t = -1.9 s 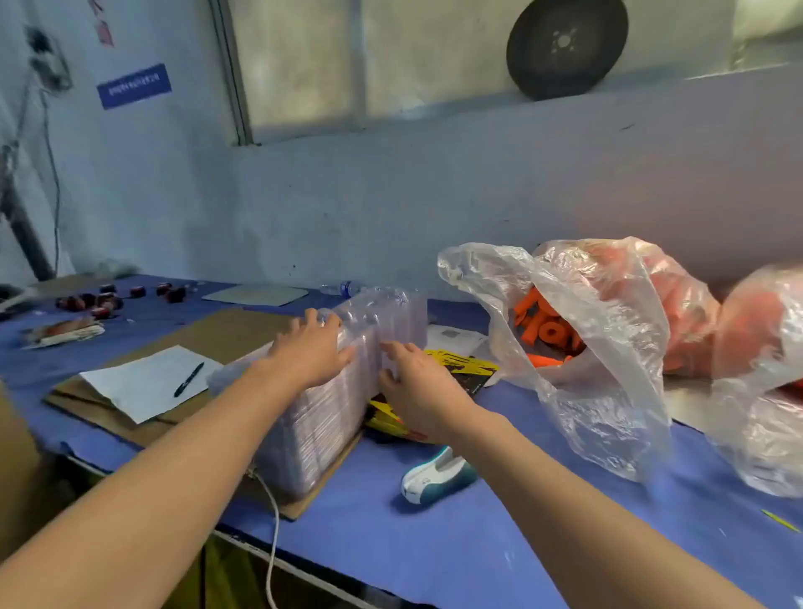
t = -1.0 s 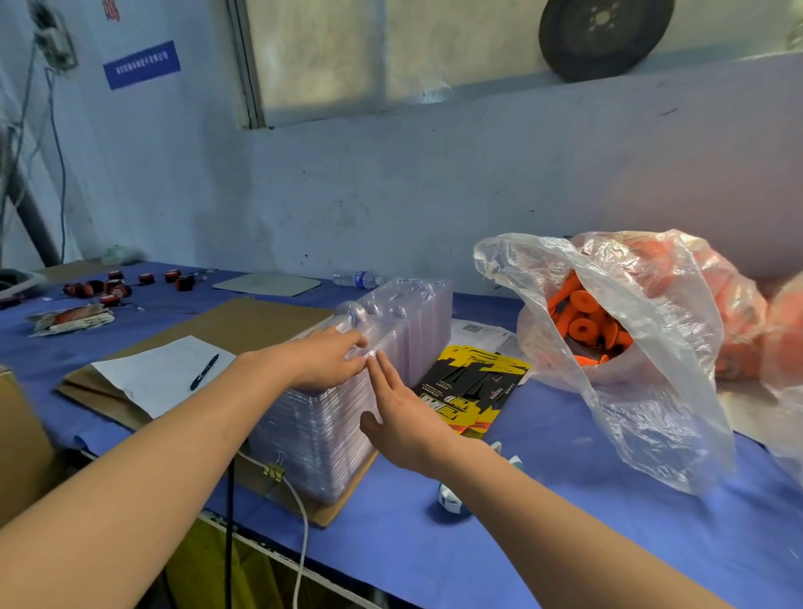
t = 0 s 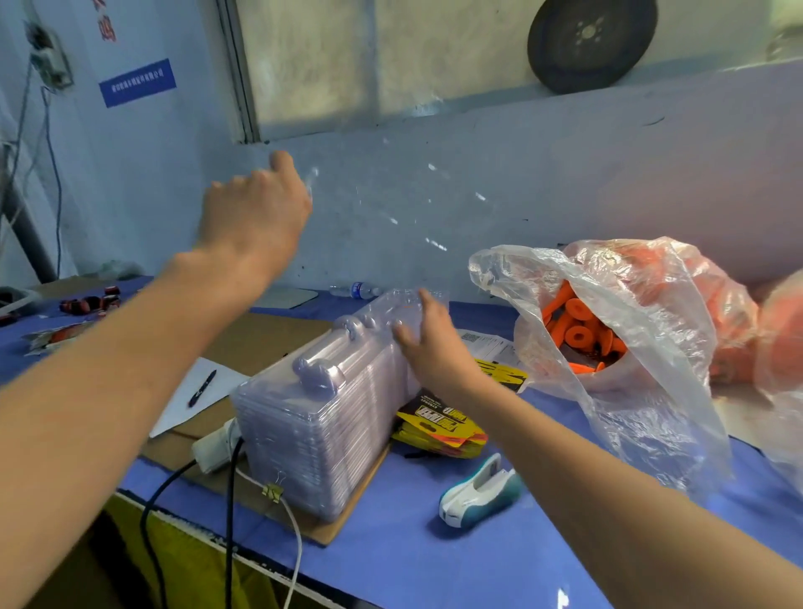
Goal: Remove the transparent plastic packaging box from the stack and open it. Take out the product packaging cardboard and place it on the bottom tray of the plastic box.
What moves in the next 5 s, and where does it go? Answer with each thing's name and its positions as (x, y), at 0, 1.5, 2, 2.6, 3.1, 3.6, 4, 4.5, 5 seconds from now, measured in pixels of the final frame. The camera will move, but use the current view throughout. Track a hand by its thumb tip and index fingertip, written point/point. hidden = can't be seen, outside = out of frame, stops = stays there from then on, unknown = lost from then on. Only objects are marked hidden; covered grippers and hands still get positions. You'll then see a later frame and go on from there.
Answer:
clear plastic clamshell box: (383, 220) (766, 600) outside outside stops
black and yellow packaging card: hidden hidden hidden hidden hidden hidden (539, 400) (493, 384) (484, 389)
black and yellow packaging card: (458, 404) (458, 404) (458, 404) (458, 404) (458, 404) (492, 399) (520, 399) (485, 386) (480, 391)
left hand: (293, 175)/(270, 170) (612, 475)/(616, 477) (613, 488)/(612, 487) (598, 465)/(599, 462) (475, 444)/(461, 423) (466, 397)/(458, 400) (499, 403)/(495, 406) (469, 402)/(461, 406) (465, 402)/(473, 405)
right hand: (393, 323)/(419, 285) (729, 495)/(722, 490) (754, 506)/(768, 530) (691, 495)/(672, 464) (627, 523)/(619, 489) (664, 480)/(656, 440) (602, 433)/(591, 429) (475, 394)/(463, 392) (477, 405)/(470, 400)

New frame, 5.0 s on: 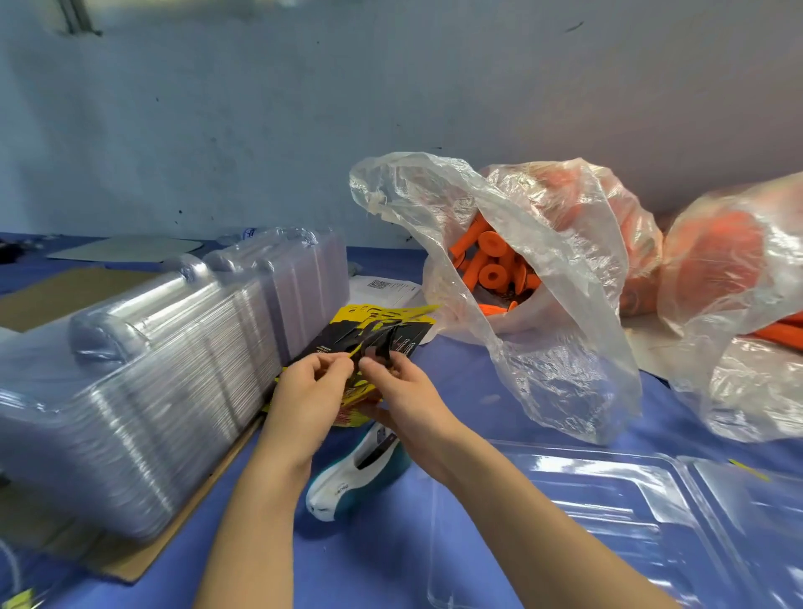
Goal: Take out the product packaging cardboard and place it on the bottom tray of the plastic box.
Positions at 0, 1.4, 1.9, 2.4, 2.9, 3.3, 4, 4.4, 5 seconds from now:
black and yellow packaging card: (370, 339) hidden (335, 294) (523, 426) (519, 501) (519, 511) (524, 520) (517, 517) (526, 516)
black and yellow packaging card: (374, 343) hidden (366, 361) stops

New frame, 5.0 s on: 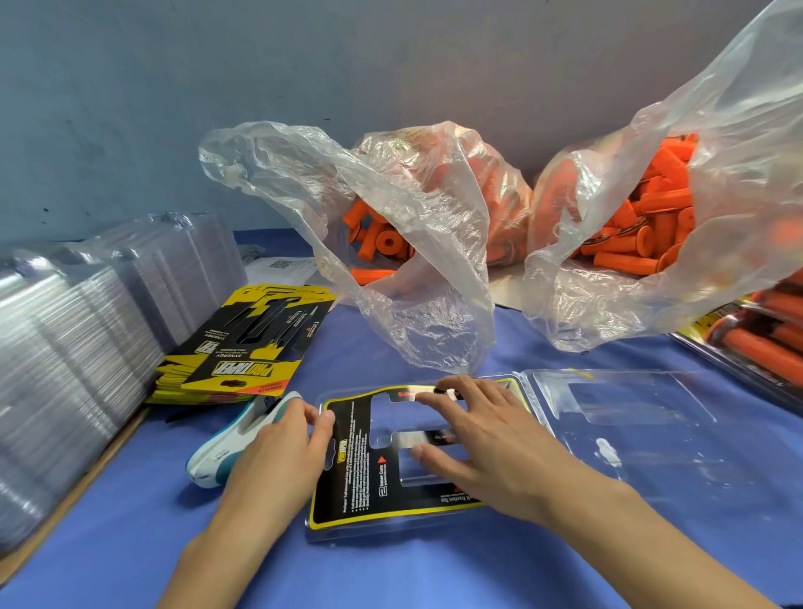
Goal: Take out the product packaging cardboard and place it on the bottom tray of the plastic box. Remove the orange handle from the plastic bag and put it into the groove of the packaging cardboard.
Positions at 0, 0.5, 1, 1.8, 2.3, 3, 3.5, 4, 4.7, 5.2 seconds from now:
orange handle grip: hidden hidden hidden hidden hidden hidden hidden hidden (691, 205) (516, 289)
left hand: (325, 402)/(318, 424) (322, 400)/(322, 418) (305, 386)/(303, 375) (542, 522)/(535, 479) (448, 367)/(450, 351) (663, 251)/(678, 254) (645, 250)/(631, 251) (635, 239)/(618, 246) (634, 220)/(657, 213) (428, 288)/(451, 293)
right hand: (415, 444)/(413, 393) (424, 424)/(413, 381) (530, 364)/(512, 342) (522, 373)/(503, 359) (511, 337)/(492, 325) (634, 268)/(617, 256) (673, 280)/(671, 271) (670, 283)/(652, 277) (711, 249)/(648, 255) (563, 255)/(537, 247)

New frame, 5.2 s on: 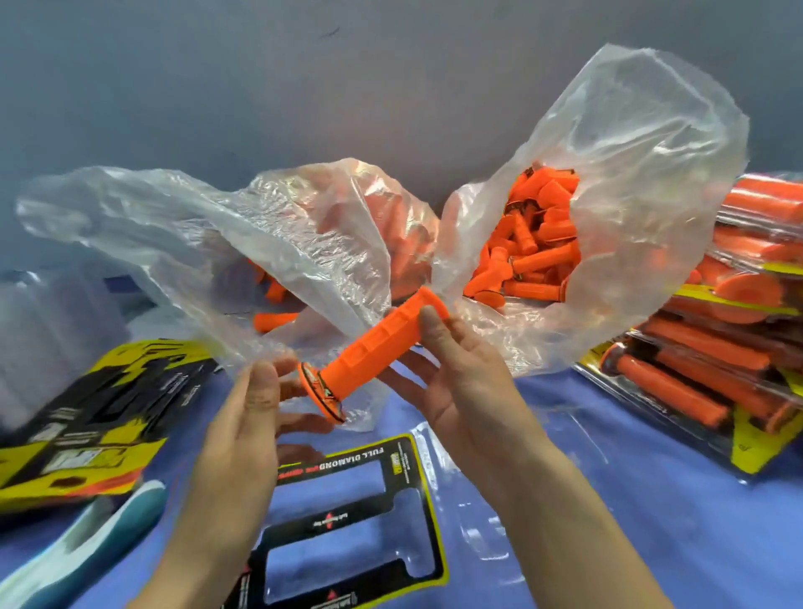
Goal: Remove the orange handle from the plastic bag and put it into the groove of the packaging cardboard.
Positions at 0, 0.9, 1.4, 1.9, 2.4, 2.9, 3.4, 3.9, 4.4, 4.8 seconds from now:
orange handle grip: (374, 352) (253, 420) (288, 495) (323, 532) (321, 540) (330, 536) (343, 525) (329, 521) (331, 460) (303, 369)
left hand: (261, 364)/(304, 361) (223, 406)/(258, 403) (232, 409)/(260, 401) (278, 449)/(290, 440) (273, 447)/(289, 442) (275, 449)/(294, 437) (288, 456)/(300, 432) (286, 458)/(294, 443) (287, 442)/(292, 437) (276, 425)/(293, 408)
right hand: (420, 311)/(400, 301) (233, 458)/(227, 379) (281, 396)/(262, 406) (310, 411)/(299, 432) (307, 420)/(294, 430) (305, 417)/(287, 429) (315, 409)/(293, 421) (313, 413)/(290, 423) (319, 403)/(292, 404) (293, 424)/(285, 391)

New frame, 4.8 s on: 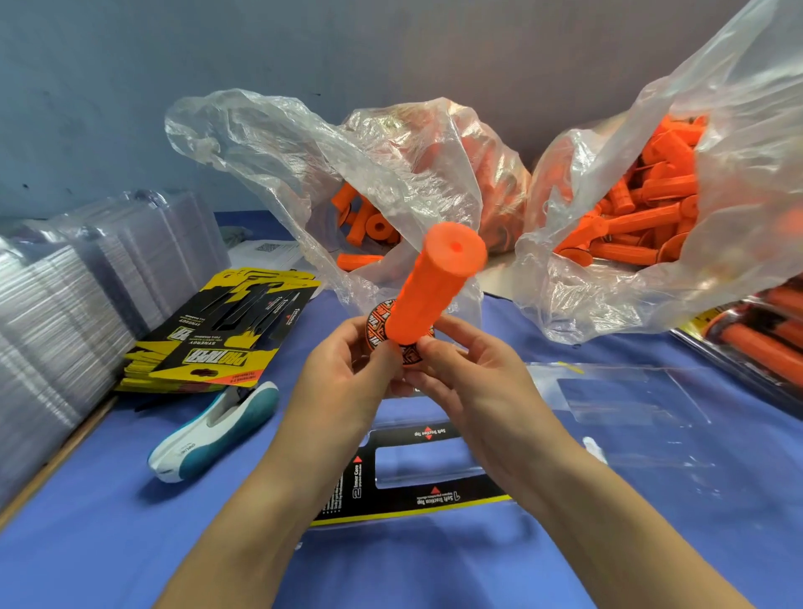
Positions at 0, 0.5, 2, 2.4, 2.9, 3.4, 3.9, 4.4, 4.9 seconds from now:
orange handle grip: (427, 291) (448, 286) (433, 346) (433, 386) (447, 443) (447, 451) (450, 458) (449, 461) (441, 466)
left hand: (400, 339)/(415, 327) (435, 371)/(415, 312) (447, 382)/(443, 322) (447, 416)/(445, 371) (455, 468)/(464, 429) (458, 478)/(467, 438) (463, 482)/(471, 444) (462, 474)/(468, 442) (337, 379)/(336, 360)
right hand: (417, 339)/(405, 311) (426, 357)/(395, 353) (496, 312)/(475, 298) (512, 314)/(483, 312) (509, 316)/(483, 318) (510, 317)/(483, 317) (508, 318)/(482, 320) (503, 363)/(465, 346) (524, 380)/(508, 365)

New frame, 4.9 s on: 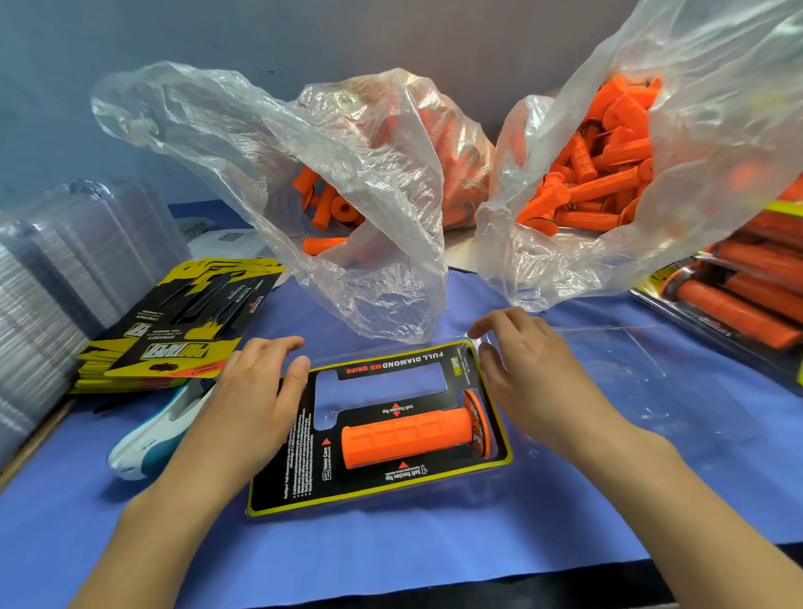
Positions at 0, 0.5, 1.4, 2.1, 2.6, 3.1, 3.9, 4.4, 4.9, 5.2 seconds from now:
orange handle grip: hidden hidden hidden hidden (325, 235) (353, 242) (375, 308) (387, 353) (450, 271) (379, 301)
left hand: (301, 361)/(300, 342) (296, 371)/(295, 347) (249, 280)/(263, 261) (329, 239)/(334, 240) (340, 222)/(337, 229) (360, 246)/(362, 232) (322, 277)/(330, 271) (360, 267)/(383, 268) (373, 284)/(377, 250) (299, 279)/(307, 270)
right hand: (487, 347)/(472, 334) (482, 354)/(468, 349) (421, 278)/(406, 277) (404, 240)/(396, 238) (422, 225)/(411, 220) (359, 250)/(351, 225) (363, 317)/(365, 293) (384, 273)/(375, 262) (387, 285)/(388, 288) (420, 295)/(397, 274)

